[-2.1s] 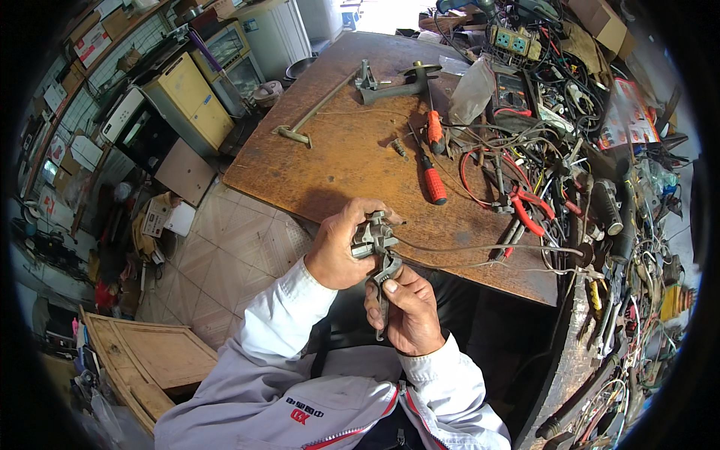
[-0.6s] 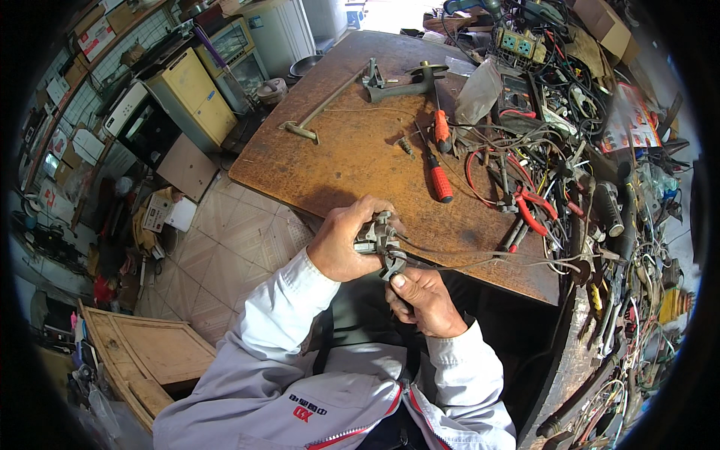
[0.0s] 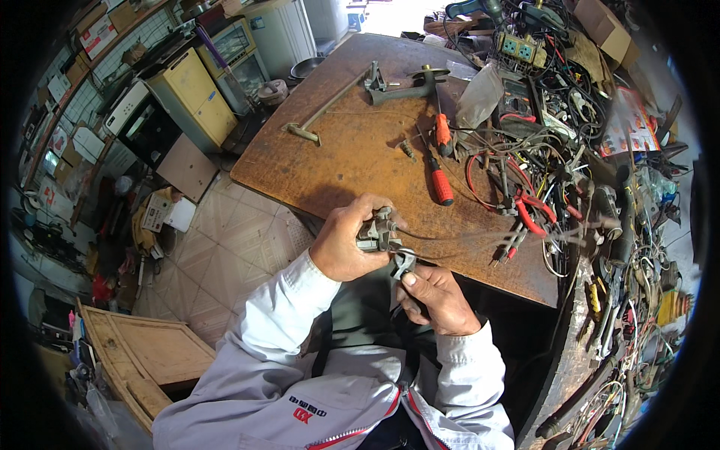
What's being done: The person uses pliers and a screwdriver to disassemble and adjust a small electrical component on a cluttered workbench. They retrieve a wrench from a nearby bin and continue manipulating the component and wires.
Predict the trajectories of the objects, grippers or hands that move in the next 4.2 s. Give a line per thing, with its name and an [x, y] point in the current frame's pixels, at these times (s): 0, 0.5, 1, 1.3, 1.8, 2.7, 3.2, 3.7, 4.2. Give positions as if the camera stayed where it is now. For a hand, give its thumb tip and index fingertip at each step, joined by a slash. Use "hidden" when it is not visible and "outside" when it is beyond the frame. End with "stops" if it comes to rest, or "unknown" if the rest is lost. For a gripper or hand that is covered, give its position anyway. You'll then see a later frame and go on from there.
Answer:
left hand: [394, 249]/[391, 212] [400, 241]/[384, 203] [401, 243]/[386, 207] [400, 242]/[384, 206] [386, 241]/[376, 208] [388, 244]/[381, 209] [402, 234]/[380, 202] [401, 236]/[380, 206] [397, 239]/[376, 203]
right hand: [410, 273]/[403, 296] [399, 272]/[380, 299] [400, 271]/[378, 297] [396, 271]/[375, 296] [395, 270]/[380, 297] [404, 271]/[399, 295] [399, 270]/[378, 295] stops

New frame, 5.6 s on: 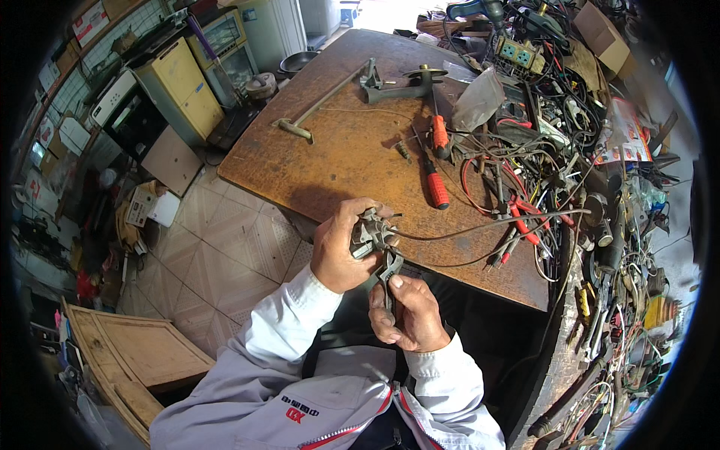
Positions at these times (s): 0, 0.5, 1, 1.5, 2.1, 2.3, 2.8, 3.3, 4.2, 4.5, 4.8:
grey metal valve assembly with wires: [371, 233] [372, 233] [376, 232] [373, 234] [375, 236] [376, 235] [372, 234] [363, 214] [351, 208] [298, 168] [295, 160]
adjustable wrench: [388, 281] [388, 278] [391, 277] [384, 278] [387, 278] [395, 274] [402, 264] [475, 281] [551, 271] [540, 269] [538, 260]
left hand: [393, 241]/[374, 205] [392, 244]/[377, 203] [391, 243]/[382, 202] [392, 244]/[377, 202] [390, 248]/[383, 204] [385, 254]/[392, 211] [377, 266]/[392, 222] [382, 234]/[377, 198] [365, 220]/[361, 186] [305, 176]/[303, 143] [299, 163]/[298, 140]
right hand: [400, 275]/[375, 302] [397, 271]/[378, 303] [401, 269]/[381, 303] [396, 272]/[372, 301] [397, 271]/[378, 303] [395, 276]/[397, 303] [401, 281]/[404, 272] [443, 282]/[448, 274] [533, 251]/[531, 244] [583, 243]/[556, 218] [555, 234]/[543, 230]

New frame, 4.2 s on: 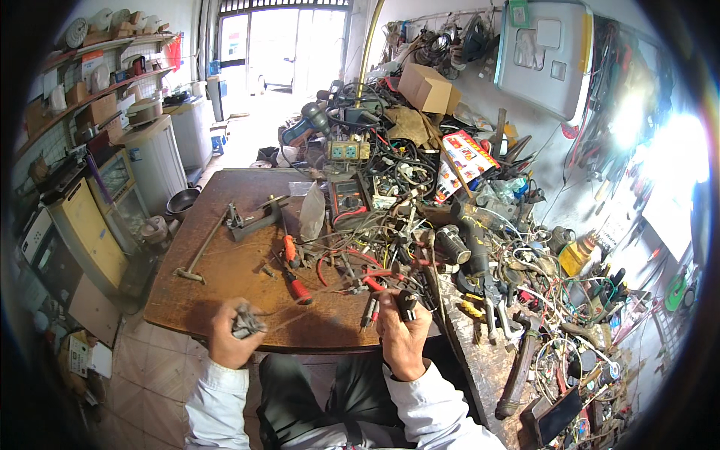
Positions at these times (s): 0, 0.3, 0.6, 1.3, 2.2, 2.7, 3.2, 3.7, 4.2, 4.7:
grey metal valve assembly with wires: [246, 323] [200, 304] [196, 297] [200, 305] [216, 316] stops
adjustable wrench: [406, 306] [395, 310] [392, 305] [389, 309] [384, 306] [386, 301] [395, 292] [391, 290] [388, 296] [384, 308]
left hand: [260, 329]/[247, 305] [207, 308]/[197, 284] [199, 299]/[193, 283] [207, 317]/[200, 281] [359, 280]/[361, 268] [362, 280]/[364, 271] [362, 276]/[362, 269] [358, 274]/[359, 268] [359, 278]/[360, 270] [361, 281]/[361, 271]
right hand: [382, 300]/[379, 297] [417, 275]/[393, 269] [394, 281]/[387, 283] [387, 282]/[380, 284] [388, 268]/[380, 279] [389, 269]/[380, 276] [390, 267]/[384, 275] [380, 271]/[377, 278] [384, 274]/[380, 279] [386, 275]/[380, 274]

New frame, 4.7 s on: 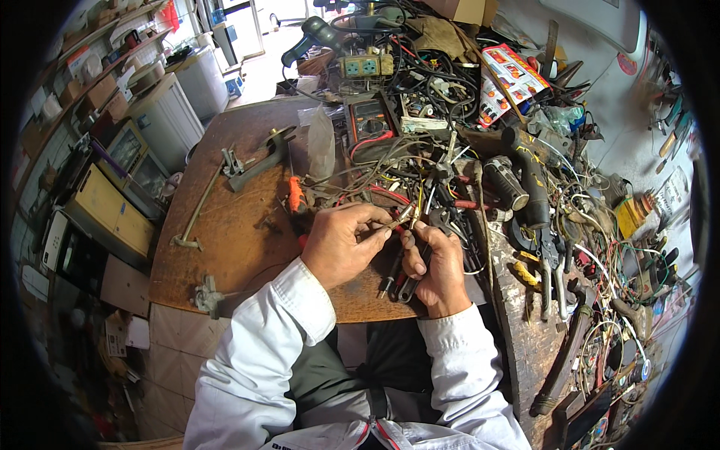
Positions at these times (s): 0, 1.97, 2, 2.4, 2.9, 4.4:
grey metal valve assembly with wires: [207, 296] [192, 293] [193, 292] [203, 301] [186, 292] [199, 292]
left hand: [388, 233]/[388, 219] [369, 220]/[366, 205] [368, 220]/[365, 205] [356, 221]/[356, 206] [329, 184]/[324, 171] [323, 217]/[317, 214]
right hand: [421, 224]/[413, 222] [390, 292]/[400, 291] [393, 299]/[402, 299] [419, 346]/[427, 344] [398, 341]/[405, 338] [401, 318]/[415, 321]

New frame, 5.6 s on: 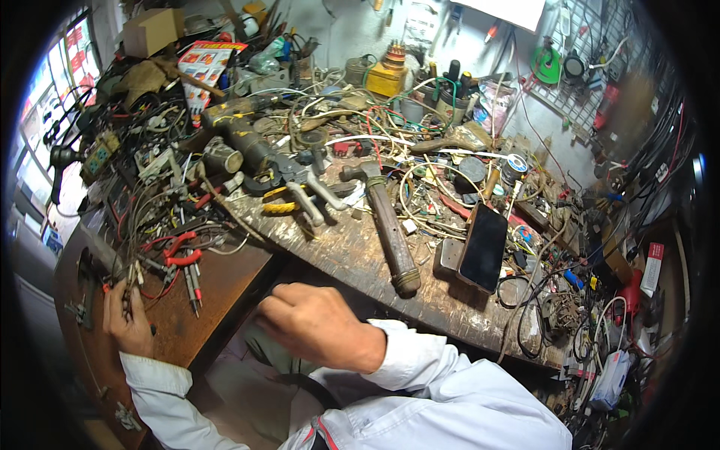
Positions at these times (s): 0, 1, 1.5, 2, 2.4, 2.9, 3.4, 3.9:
grey metal valve assembly with wires: [127, 417] [116, 416] [105, 404] [112, 403] [115, 408] [122, 416] stops
black-handled screwdriver: hidden hidden hidden hidden hidden [212, 207] [189, 214] [223, 275]
red-handled pliers: [178, 251] [178, 251] [165, 257] [160, 262] stops
left hand: [130, 292]/[123, 279] [122, 285]/[113, 274] [120, 292]/[111, 280] [120, 292]/[113, 282] [132, 290]/[123, 276] [138, 284]/[127, 272] stops
right hand: [268, 322]/[268, 310] [233, 255]/[230, 231] [191, 281]/[178, 257] [210, 261]/[206, 251] [218, 216]/[219, 213] [226, 214]/[221, 198] [186, 235]/[184, 207] [214, 286]/[216, 263]

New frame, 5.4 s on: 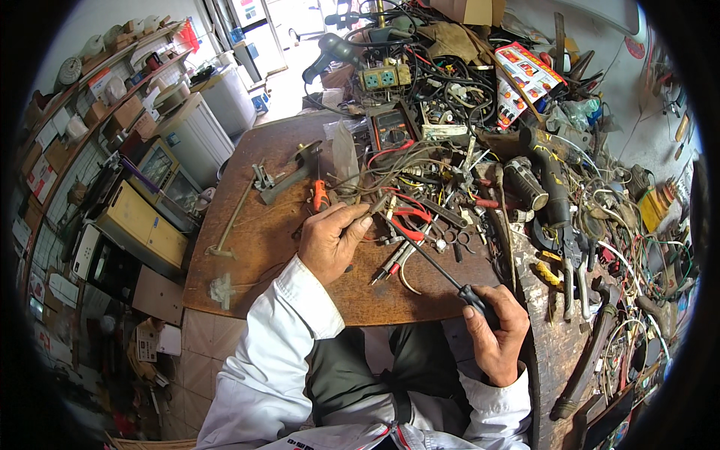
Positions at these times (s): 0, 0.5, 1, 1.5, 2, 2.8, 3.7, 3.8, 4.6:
grey metal valve assembly with wires: [222, 290] [220, 290] [215, 291] [219, 288] [215, 277] stops
black-handled screwdriver: [466, 294] [472, 280] [472, 279] [479, 253] [479, 245] [480, 261] [474, 246] [476, 239] [457, 224]
left hand: [367, 219]/[366, 206] [370, 222]/[368, 201] [370, 221]/[373, 206] [373, 213]/[383, 205] [374, 227]/[384, 219] [372, 226]/[380, 209] [369, 230]/[378, 214] [371, 228]/[378, 212] [371, 237]/[380, 221]
right hand: [466, 309]/[476, 291] [476, 297]/[485, 276] [472, 294]/[478, 276] [478, 269]/[502, 262] [485, 255]/[505, 246] [476, 272]/[492, 267] [482, 259]/[504, 250] [482, 255]/[503, 244] [487, 214]/[499, 217]

